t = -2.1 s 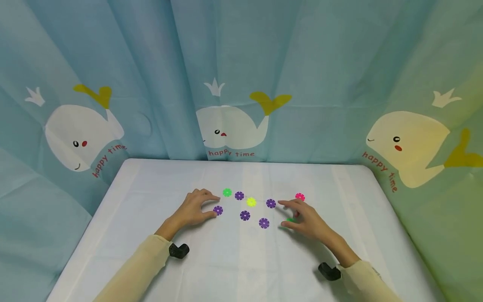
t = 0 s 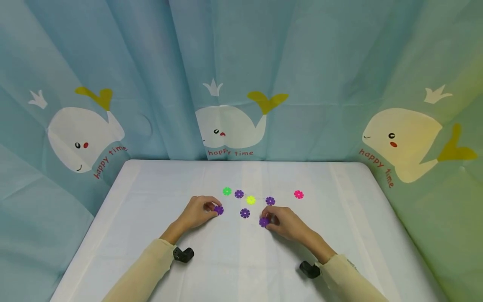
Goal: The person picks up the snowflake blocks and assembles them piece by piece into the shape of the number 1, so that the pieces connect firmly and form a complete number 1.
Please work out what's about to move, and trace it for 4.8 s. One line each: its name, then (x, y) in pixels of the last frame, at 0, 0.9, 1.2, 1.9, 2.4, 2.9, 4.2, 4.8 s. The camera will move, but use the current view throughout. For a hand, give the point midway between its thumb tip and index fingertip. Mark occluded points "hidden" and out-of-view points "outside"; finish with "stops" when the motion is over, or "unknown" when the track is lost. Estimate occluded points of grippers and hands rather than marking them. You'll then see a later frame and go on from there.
purple snowflake block: (219, 210) (226, 205) (229, 204) (233, 205) (237, 206) (237, 209) (235, 221) (236, 220)
purple snowflake block: (264, 221) (265, 212) (263, 207) (259, 207) (252, 209) (246, 211) (243, 222) (242, 221)
left hand: (229, 211) (235, 205) (239, 204) (243, 205) (246, 206) (247, 209) (245, 221) (245, 220)
right hand: (273, 224) (275, 213) (273, 208) (269, 208) (261, 209) (256, 210) (253, 222) (252, 220)

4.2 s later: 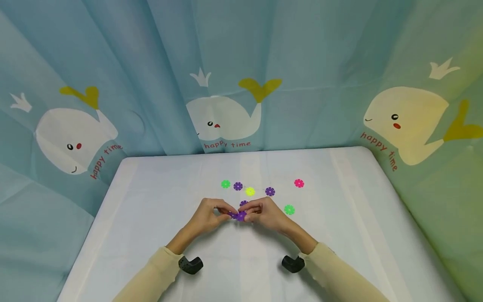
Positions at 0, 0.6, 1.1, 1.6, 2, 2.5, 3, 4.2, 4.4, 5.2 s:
purple snowflake block: (233, 216) (234, 215) (235, 210) (234, 210) (234, 210) (233, 208) (230, 205) (230, 202) stops
purple snowflake block: (241, 216) (241, 215) (243, 210) (243, 209) (242, 209) (239, 207) (237, 204) (238, 200) stops
left hand: (243, 215) (244, 214) (245, 210) (245, 209) (245, 210) (243, 207) (239, 204) (240, 201) stops
right hand: (251, 215) (251, 213) (254, 209) (255, 208) (255, 207) (272, 203) (293, 206) (298, 211) (298, 212) (297, 204)

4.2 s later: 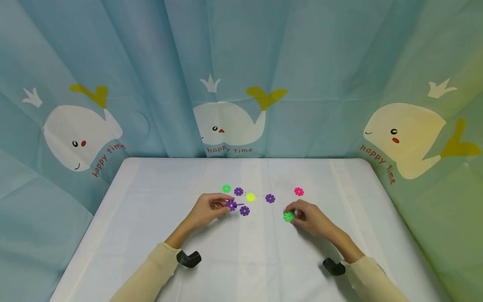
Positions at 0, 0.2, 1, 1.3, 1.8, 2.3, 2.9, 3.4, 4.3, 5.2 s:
green snowflake block: (288, 216) (288, 217) (287, 209) (283, 205) (275, 201) (262, 201) (254, 203) (253, 204) (252, 206) (250, 208)
left hand: (241, 205) (241, 205) (243, 203) (246, 202) (246, 202) (247, 202) (246, 203) (247, 204) (247, 206) (254, 208)
right hand: (298, 218) (298, 219) (297, 211) (293, 206) (285, 203) (272, 202) (264, 203) (263, 205) stops

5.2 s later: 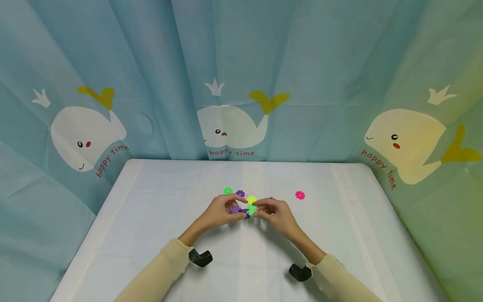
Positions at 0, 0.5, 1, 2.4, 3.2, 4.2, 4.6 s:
purple snowflake block: (235, 210) (234, 211) (232, 212) (221, 209) (221, 209) stops
purple snowflake block: (242, 211) (241, 213) (240, 213) (227, 209) (228, 209) stops
green snowflake block: (251, 210) (249, 213) (247, 214) (235, 209) stops
left hand: (255, 210) (258, 214) (256, 214) (244, 210) stops
right hand: (263, 210) (262, 212) (261, 214) (311, 195) stops

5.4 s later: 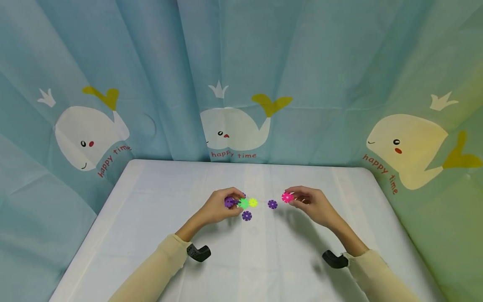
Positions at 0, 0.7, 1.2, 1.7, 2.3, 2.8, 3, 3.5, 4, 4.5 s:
pink snowflake block: (288, 197) (274, 201) (263, 203) (256, 205) (254, 206) (254, 208) (253, 206) (253, 205) (252, 207) (251, 209)
right hand: (297, 198) (283, 202) (272, 204) (265, 206) (262, 207) (262, 208) (262, 206) (263, 206) (264, 207) (263, 210)

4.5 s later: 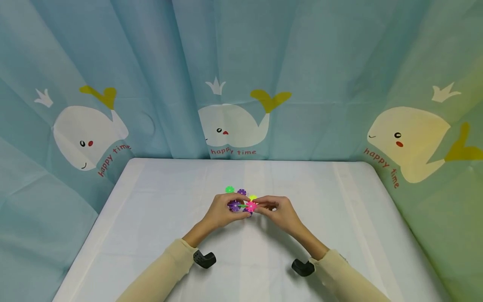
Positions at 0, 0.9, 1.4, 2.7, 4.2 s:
purple snowflake block: (234, 206) (227, 209) (224, 210) (225, 210) (224, 202)
green snowflake block: (242, 206) (234, 209) (231, 210) (232, 210) (231, 201)
pink snowflake block: (251, 206) (242, 208) (239, 207) (240, 209) (240, 201)
purple snowflake block: (272, 201) (272, 201) (272, 201) (272, 201) (283, 189)
left hand: (259, 209) (251, 210) (248, 209) (249, 212) (248, 204)
right hand: (263, 206) (284, 203) (287, 200) (282, 202) (294, 190)

